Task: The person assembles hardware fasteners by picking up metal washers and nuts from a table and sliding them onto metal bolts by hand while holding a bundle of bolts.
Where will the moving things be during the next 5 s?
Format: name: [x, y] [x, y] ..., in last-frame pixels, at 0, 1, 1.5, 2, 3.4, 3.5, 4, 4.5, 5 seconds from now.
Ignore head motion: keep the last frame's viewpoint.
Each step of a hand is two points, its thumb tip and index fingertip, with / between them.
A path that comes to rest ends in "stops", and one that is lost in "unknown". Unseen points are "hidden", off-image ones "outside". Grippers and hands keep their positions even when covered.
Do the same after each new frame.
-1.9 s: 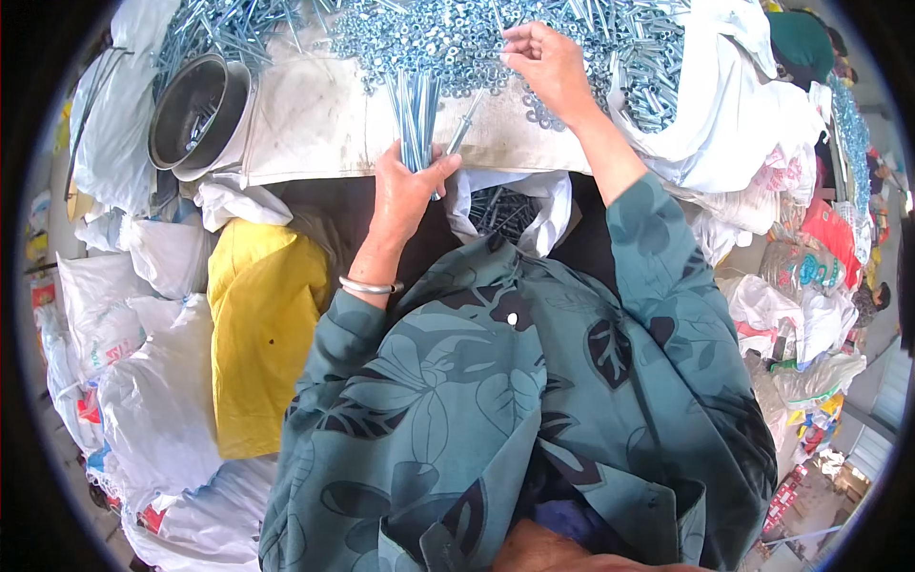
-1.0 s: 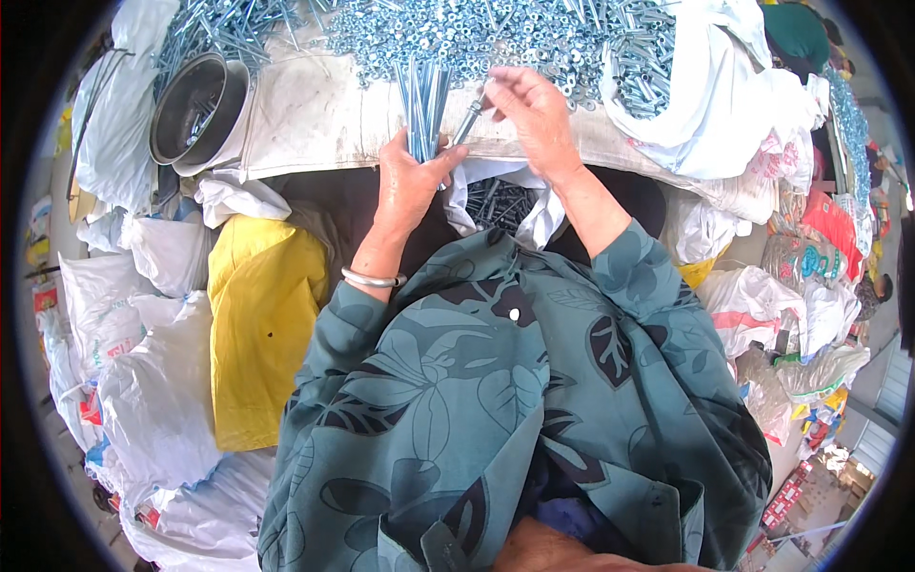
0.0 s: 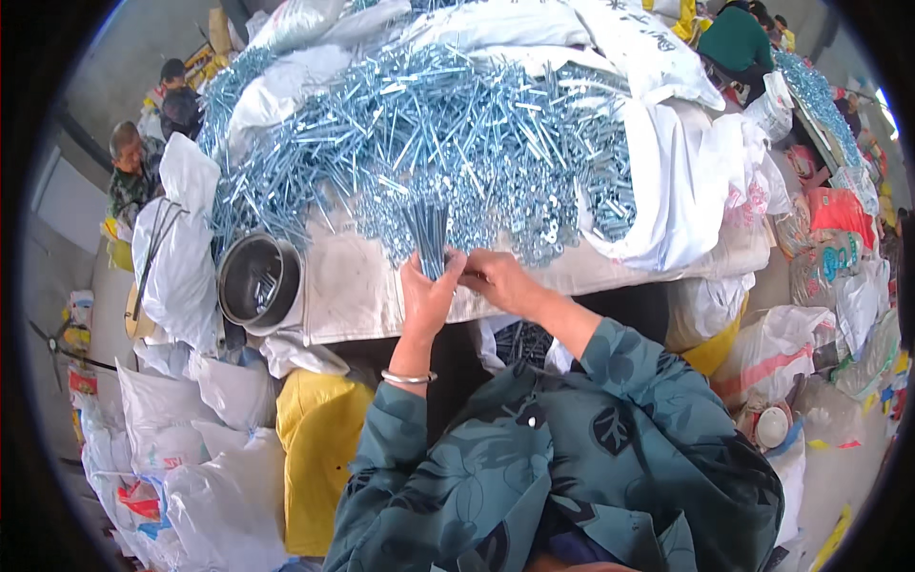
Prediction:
bundle of long steel bolts: [429, 239] [431, 229] [437, 224] [438, 224] [444, 253] [452, 253] [451, 264] [447, 272] [426, 275]
short metal sleeve: hidden hidden hidden hidden [584, 188] [586, 185] [561, 193] [511, 250] [471, 274]
left hand: [461, 257]/[456, 255] [465, 249]/[455, 252] [468, 248]/[458, 249] [468, 245]/[458, 248] [471, 274]/[463, 275] [479, 277]/[469, 279] [486, 291]/[471, 293] [484, 302]/[465, 299] [462, 291]/[455, 298]
right hand: [461, 280]/[461, 270] [483, 244]/[474, 224] [483, 239]/[478, 218] [464, 271]/[459, 262] [575, 195]/[580, 183] [584, 188]/[591, 180] [565, 193]/[558, 192] [518, 238]/[514, 241] [520, 238]/[513, 231]

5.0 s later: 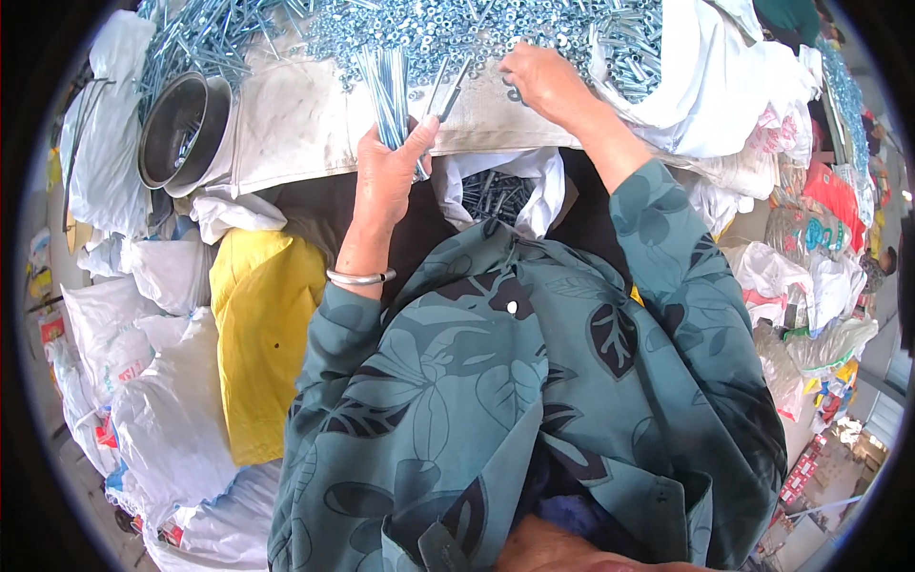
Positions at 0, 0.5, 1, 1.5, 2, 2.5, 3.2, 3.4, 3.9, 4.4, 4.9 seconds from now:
bundle of long steel bolts: [389, 100] [365, 108] [368, 112] [393, 117] [394, 113] [389, 110] [381, 109] [382, 109] [397, 100] [365, 68] [376, 32]
long steel bolt: [452, 94] [429, 93] [431, 100] [460, 112] [459, 110] [451, 99] [442, 95] [446, 90] [453, 101] [458, 89] [456, 79]
short metal sleeve: [449, 103] [425, 106] [428, 112] [453, 122] [453, 120] [446, 109] [439, 105] [442, 104] [452, 107] [459, 79] [459, 67]
left hand: [435, 122]/[425, 131] [410, 122]/[406, 130] [416, 128]/[402, 139] [439, 140]/[422, 148] [440, 137]/[420, 146] [437, 130]/[420, 140] [429, 125]/[418, 135] [430, 125]/[418, 135] [441, 120]/[427, 132] [419, 82]/[409, 87] [427, 40]/[418, 39]
right hand: [512, 76]/[505, 67] [507, 69]/[511, 64] [470, 80]/[471, 72] [478, 90]/[473, 78] [489, 89]/[479, 75] [491, 54]/[482, 45] [462, 43]/[462, 33] [463, 66]/[458, 53] [466, 73]/[462, 77] [458, 57]/[459, 61] [468, 29]/[456, 38]

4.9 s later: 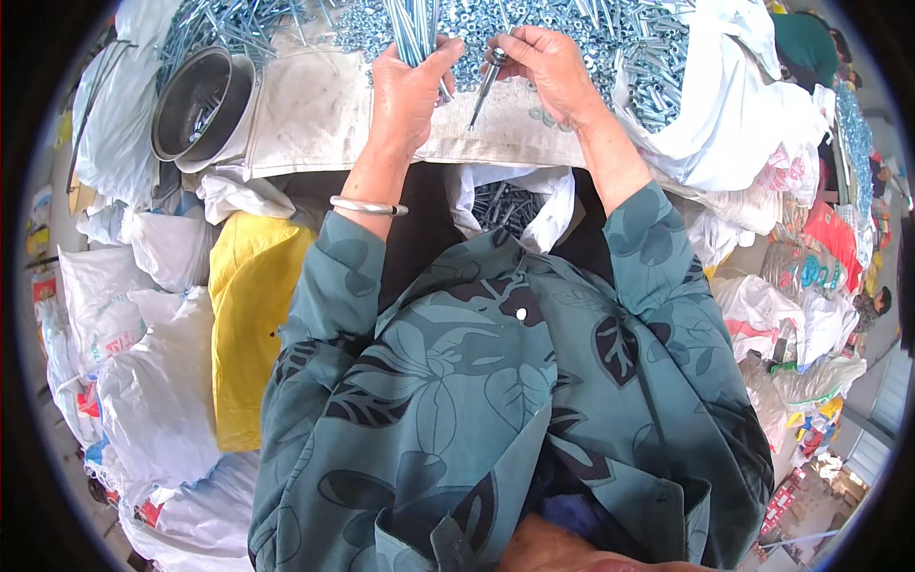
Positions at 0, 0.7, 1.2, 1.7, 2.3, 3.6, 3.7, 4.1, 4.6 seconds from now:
bundle of long steel bolts: [413, 31] [407, 38] [437, 33] [450, 29] [453, 32] [458, 35] [456, 30] [437, 59] [453, 85]
left hand: [463, 46]/[453, 44] [452, 53]/[442, 55] [478, 46]/[475, 37] [490, 50]/[474, 45] [489, 56]/[473, 47] [488, 60]/[471, 48] [491, 60]/[472, 50] [472, 87]/[452, 93] [488, 120]/[472, 126]
right hand: [503, 41]/[489, 47] [499, 40]/[487, 46] [478, 67]/[475, 70] [502, 60]/[483, 53] [515, 65]/[495, 45] [470, 106]/[492, 100] [472, 107]/[491, 103] [602, 105]/[606, 103] [653, 101]/[651, 93]

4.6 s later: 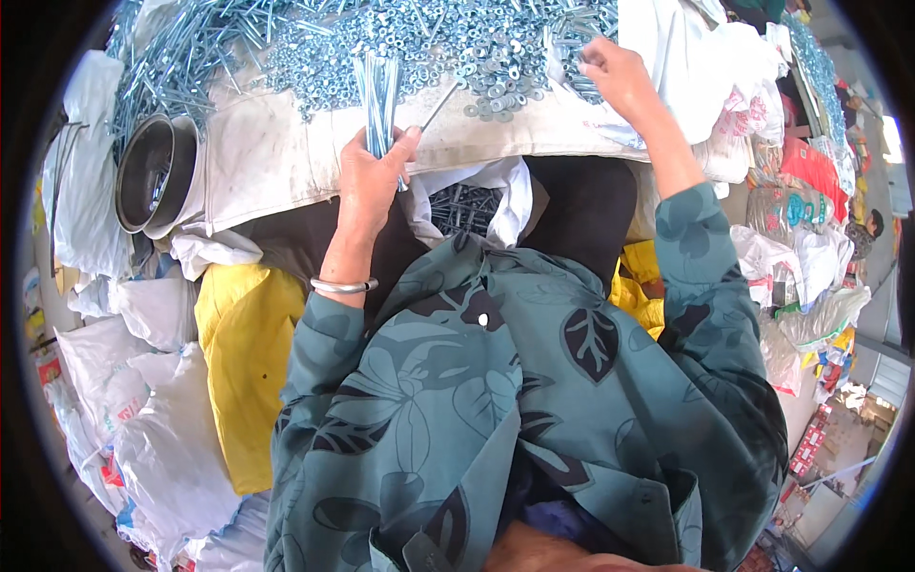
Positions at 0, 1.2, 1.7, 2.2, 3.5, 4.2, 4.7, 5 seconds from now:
bundle of long steel bolts: [377, 104] [329, 129] [339, 127] [349, 134] [350, 126] [351, 119] [363, 123] [365, 106]
long steel bolt: [437, 109] [379, 106] [392, 109] [403, 119] [405, 110] [407, 102] [412, 117] [413, 106]
short metal sleeve: [588, 59] [376, 123] [389, 120] [401, 129] [402, 118] [405, 110] [411, 123] hidden
left hand: [418, 131]/[406, 140] [372, 135]/[370, 143] [381, 136]/[377, 145] [389, 147]/[382, 157] [391, 138]/[381, 150] [394, 132]/[383, 145] [400, 141]/[387, 153] [403, 121]/[397, 131]
right hand: [590, 71]/[586, 63] [459, 80]/[455, 75] [435, 81]/[435, 73] [436, 86]/[434, 79] [431, 48]/[427, 46] [428, 80]/[420, 69] [428, 92]/[430, 85] [419, 95]/[412, 97]

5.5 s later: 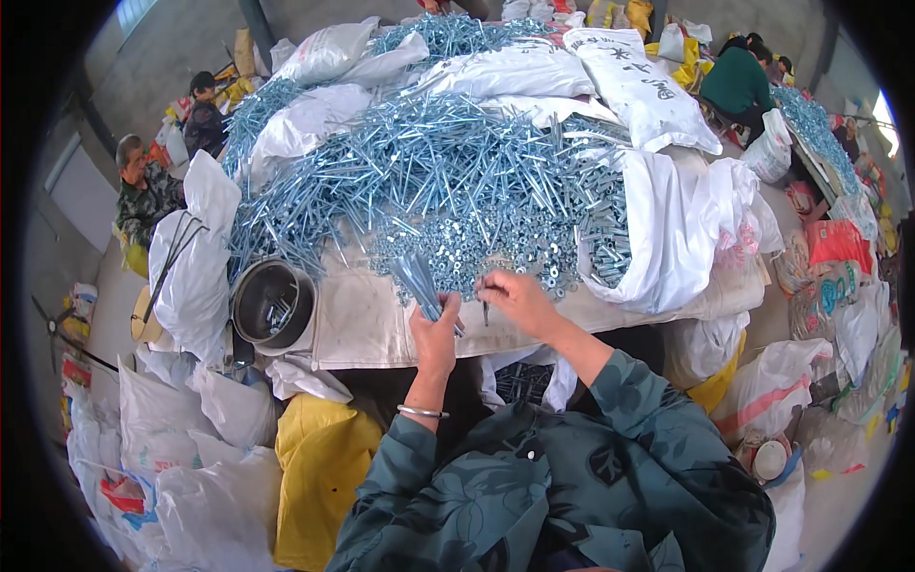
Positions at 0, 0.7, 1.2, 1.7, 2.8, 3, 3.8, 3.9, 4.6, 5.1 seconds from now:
bundle of long steel bolts: [420, 287] [447, 264] [454, 271] [459, 267] [454, 265] [453, 265] [456, 277] [458, 276] [465, 275] [436, 285]
long steel bolt: [485, 305] [472, 306] [478, 307] [480, 308] [481, 315] hidden hidden hidden hidden [503, 342]
left hand: [457, 293]/[455, 299] [473, 285]/[466, 284] [477, 291]/[469, 288] [480, 287]/[471, 284] [477, 285]/[467, 281] [477, 282]/[467, 278] [474, 287]/[466, 282] [473, 286]/[465, 281] [481, 288]/[466, 283] [462, 300]/[456, 303]
right hand: [484, 292]/[482, 287] [470, 313]/[478, 300] [481, 311]/[471, 288] [496, 275]/[488, 258] [476, 298]/[470, 284] [470, 307]/[470, 292] [474, 313]/[478, 303] [474, 312]/[478, 301] [472, 306]/[469, 286] [512, 329]/[518, 319]

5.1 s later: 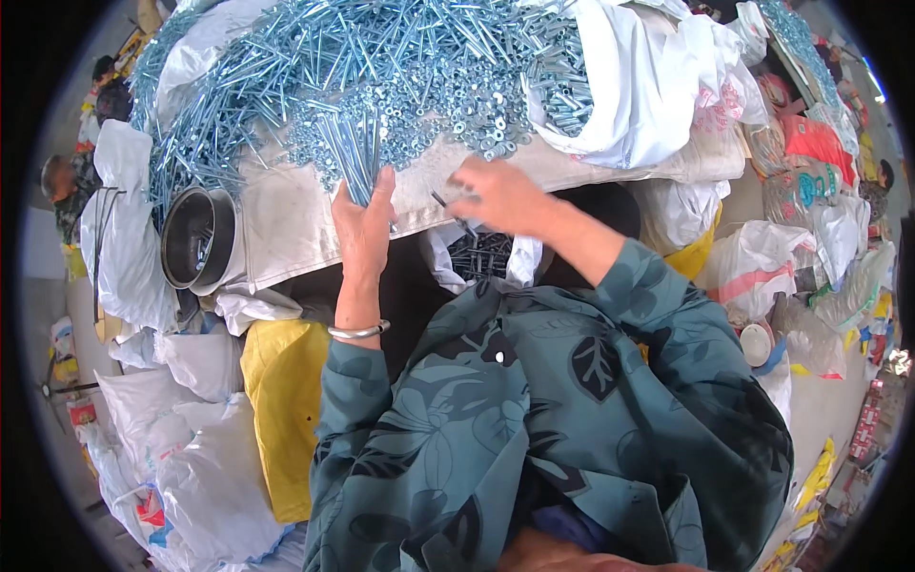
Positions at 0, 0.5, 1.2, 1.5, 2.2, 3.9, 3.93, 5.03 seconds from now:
bundle of long steel bolts: [357, 157] [394, 172] [401, 182] [413, 183] [352, 199] [368, 205] [369, 202] [375, 199]
long steel bolt: hidden [435, 168] [456, 183] [461, 195] [390, 175] [411, 183] stops
short metal sleeve: hidden hidden [481, 150] [477, 173] [391, 192] [407, 195] stops
left hand: [391, 169]/[386, 175] [426, 195]/[411, 204] [436, 203]/[425, 210] [442, 207]/[428, 213] [383, 199]/[385, 206] [401, 211]/[400, 224] [404, 212]/[401, 226] [408, 205]/[404, 219]
right hand: [459, 195]/[466, 182] [549, 84]/[546, 79] [487, 144]/[484, 148] [469, 179]/[468, 178] [457, 143]/[457, 140] [434, 152]/[434, 145] [433, 151]/[432, 145] [468, 119]/[461, 115]

